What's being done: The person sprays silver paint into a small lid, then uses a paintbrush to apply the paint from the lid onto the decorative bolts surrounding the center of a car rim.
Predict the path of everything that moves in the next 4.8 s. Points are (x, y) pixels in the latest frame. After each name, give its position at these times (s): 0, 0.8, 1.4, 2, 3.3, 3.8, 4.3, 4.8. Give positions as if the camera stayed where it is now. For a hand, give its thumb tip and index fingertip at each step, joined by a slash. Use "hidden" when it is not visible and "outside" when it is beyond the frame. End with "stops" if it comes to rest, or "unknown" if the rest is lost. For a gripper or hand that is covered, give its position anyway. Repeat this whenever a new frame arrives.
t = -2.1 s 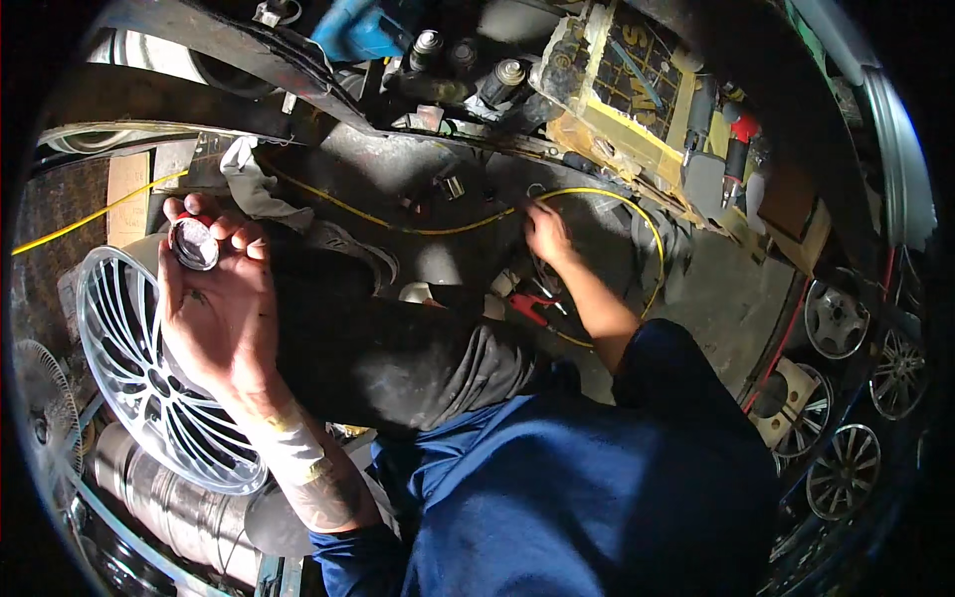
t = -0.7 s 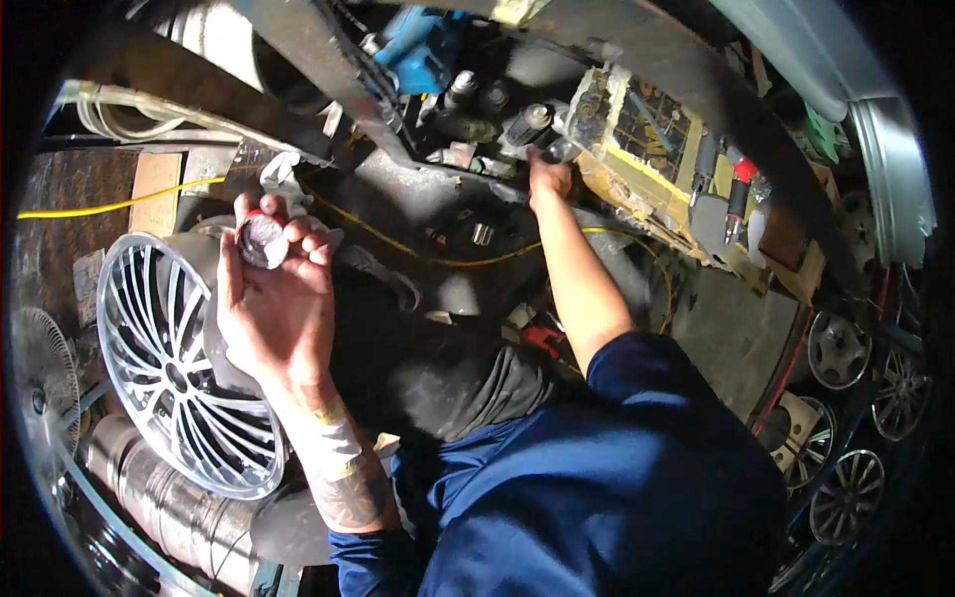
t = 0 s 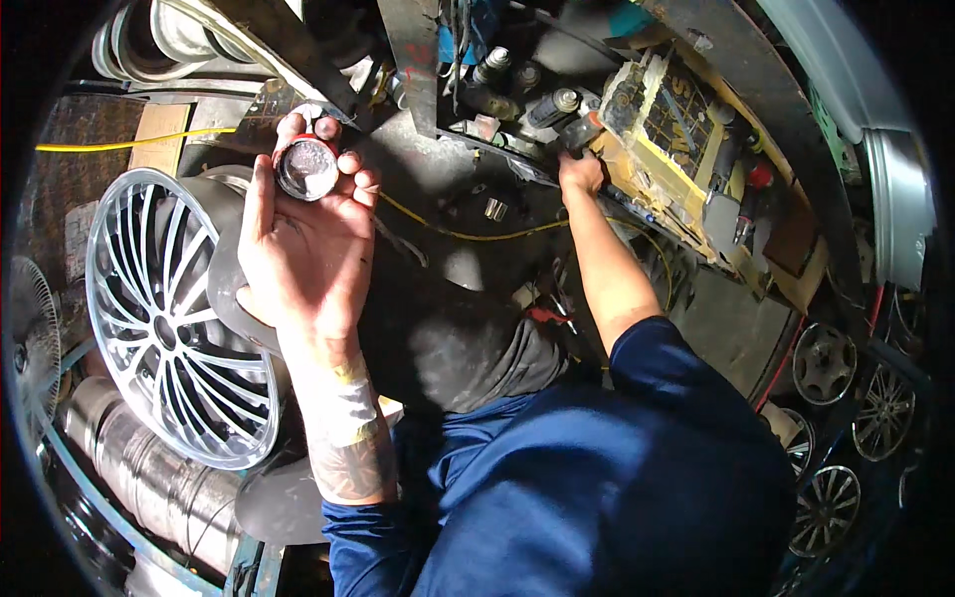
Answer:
plastic bottle with orange cap: (579, 134) (563, 233) (563, 211) (580, 241) (586, 237) (565, 144) (552, 136) (560, 150)
right hand: (561, 145)/(578, 151) (544, 239)/(558, 210) (548, 219)/(565, 194) (587, 258)/(592, 235) (582, 252)/(593, 222) (552, 148)/(565, 116) (565, 166)/(583, 139) (574, 255)/(576, 240)

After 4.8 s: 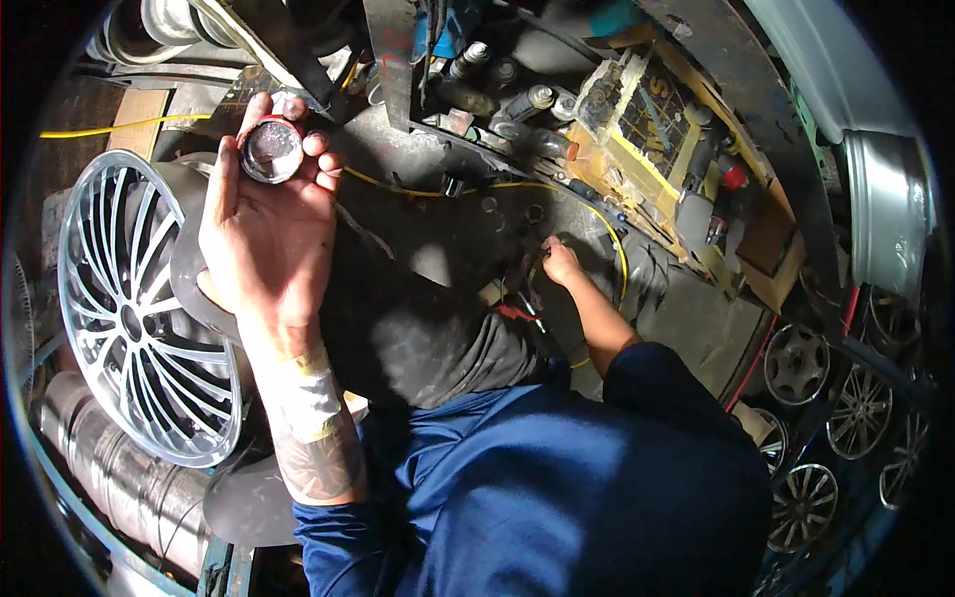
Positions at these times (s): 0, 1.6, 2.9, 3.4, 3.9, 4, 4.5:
right hand: (544, 253)/(546, 238) (550, 233)/(549, 225) (535, 242)/(530, 234) (546, 236)/(541, 233) (541, 234)/(538, 232) (537, 240)/(535, 236) (524, 238)/(525, 236)

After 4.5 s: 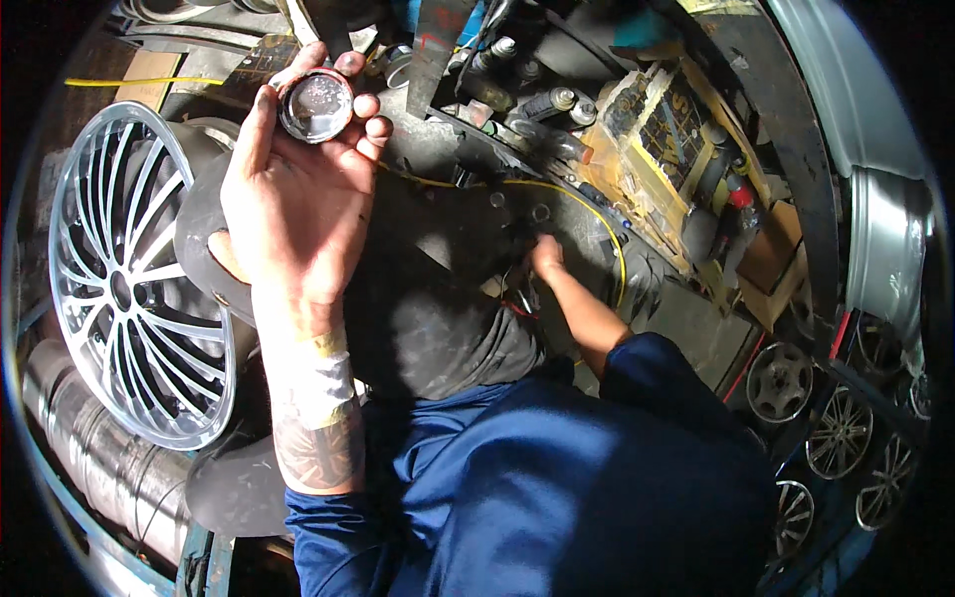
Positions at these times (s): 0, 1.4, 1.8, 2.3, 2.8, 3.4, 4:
thin brown-handled paintbrush: hidden hidden hidden (453, 333) (473, 345) (495, 358) (521, 311)
right hand: (528, 236)/(528, 235) (514, 348)/(437, 303) (540, 379)/(479, 328) (483, 359)/(433, 312) (518, 401)/(462, 359) (530, 361)/(470, 326) (508, 295)/(477, 272)

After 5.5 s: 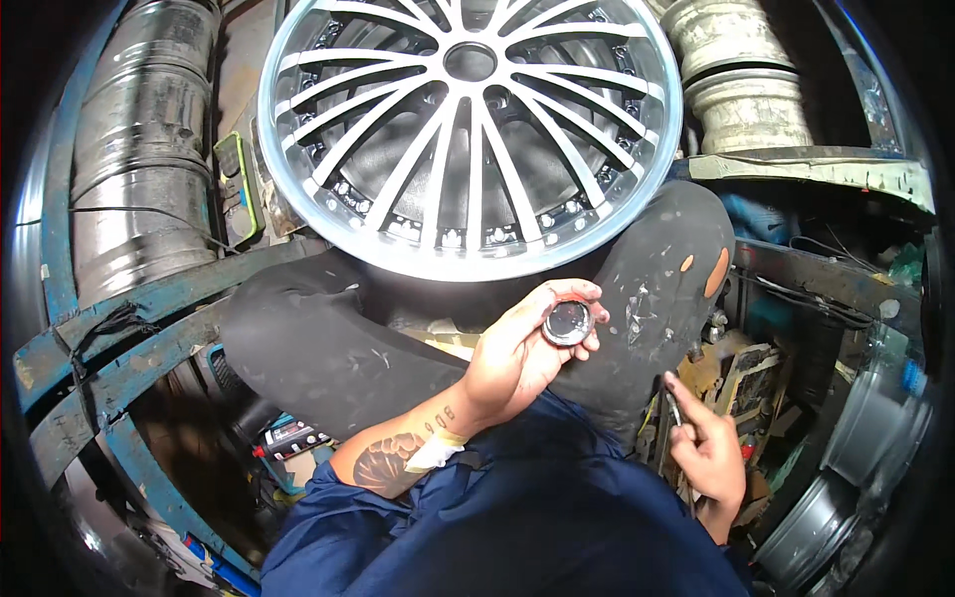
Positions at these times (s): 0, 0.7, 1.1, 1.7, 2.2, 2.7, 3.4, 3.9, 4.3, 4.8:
small red lid with silver paint: (567, 321) (539, 310) (537, 285) stops
thin brown-handled paintbrush: (676, 418) (781, 256) (695, 239) (671, 257) (675, 281) (673, 280) (668, 279) (674, 280) (676, 267) (674, 276)
left hand: (545, 290)/(593, 291) (506, 284)/(548, 273) (499, 275)/(529, 244) (512, 285)/(528, 238) (516, 294)/(528, 239) (525, 298)/(521, 241) (519, 298)/(526, 244) (510, 294)/(522, 243) stops
right hand: (680, 420)/(677, 364) (775, 238)/(715, 196) (685, 232)/(653, 222) (641, 265)/(628, 253) (633, 280)/(628, 277) (635, 285)/(628, 280) (641, 282)/(628, 278) (658, 283)/(640, 276) (667, 269)/(647, 262) (665, 279)/(644, 273)

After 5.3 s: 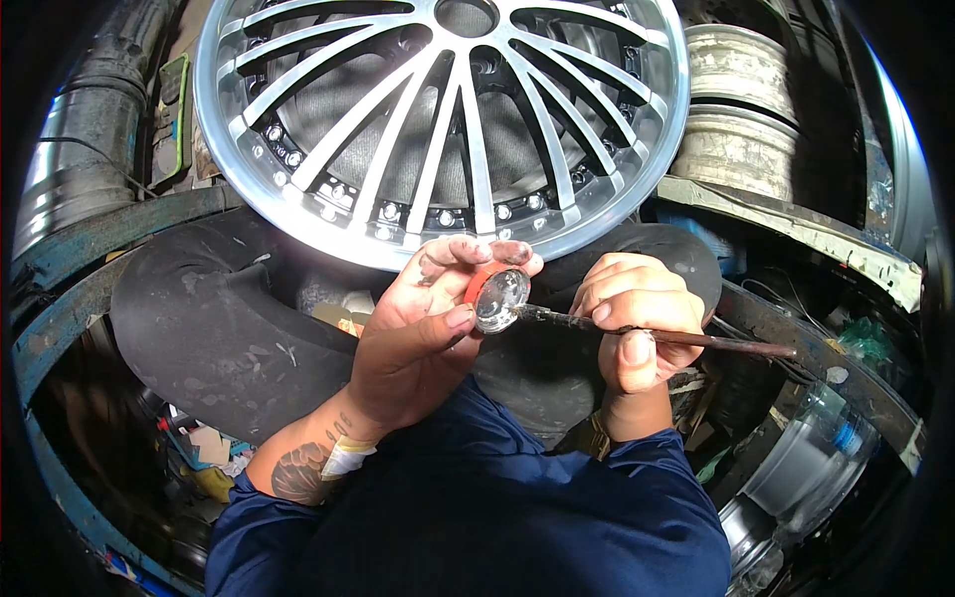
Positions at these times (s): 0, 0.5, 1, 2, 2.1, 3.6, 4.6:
small red lid with silver paint: (498, 298) (495, 296) (491, 293) (490, 294) (490, 294) (497, 338) (486, 336)
thin brown-handled paintbrush: (657, 333) (660, 326) (667, 309) (670, 299) (667, 303) (627, 200) (616, 198)
left hand: (471, 317)/(480, 243) (469, 311)/(472, 238) (456, 313)/(468, 238) (452, 311)/(470, 240) (453, 310)/(470, 240) (457, 345)/(496, 306) (445, 347)/(488, 301)
right hand: (613, 337)/(597, 318) (633, 332)/(613, 314) (670, 307)/(637, 293) (687, 305)/(654, 287) (684, 307)/(649, 289) (600, 188)/(600, 183) (579, 194)/(584, 188)

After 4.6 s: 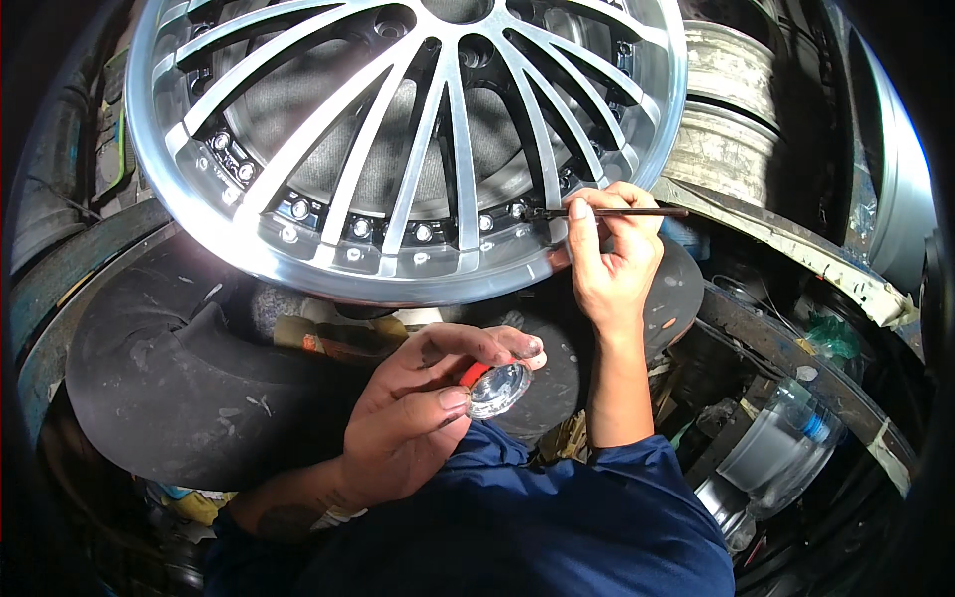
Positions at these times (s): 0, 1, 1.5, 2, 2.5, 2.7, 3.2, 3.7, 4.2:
small red lid with silver paint: (495, 388) (489, 383) (487, 380) (483, 377) (485, 346) (484, 343) (486, 345) (477, 339) (434, 328)
thin brown-handled paintbrush: (610, 212) (609, 219) (605, 221) (633, 234) (642, 383) (644, 387) (639, 384) (652, 363) (647, 233)
left hand: (454, 405)/(493, 347) (441, 402)/(491, 341) (439, 397)/(487, 335) (434, 393)/(481, 329) (446, 360)/(463, 284) (451, 356)/(466, 285) (454, 364)/(463, 283) (442, 355)/(455, 283) (375, 343)/(395, 269)
right hand: (570, 206)/(576, 200) (571, 210)/(575, 203) (570, 215)/(574, 206) (601, 217)/(599, 213) (630, 392)/(607, 362) (610, 396)/(592, 364) (594, 372)/(590, 355) (645, 359)/(624, 339) (616, 214)/(610, 213)

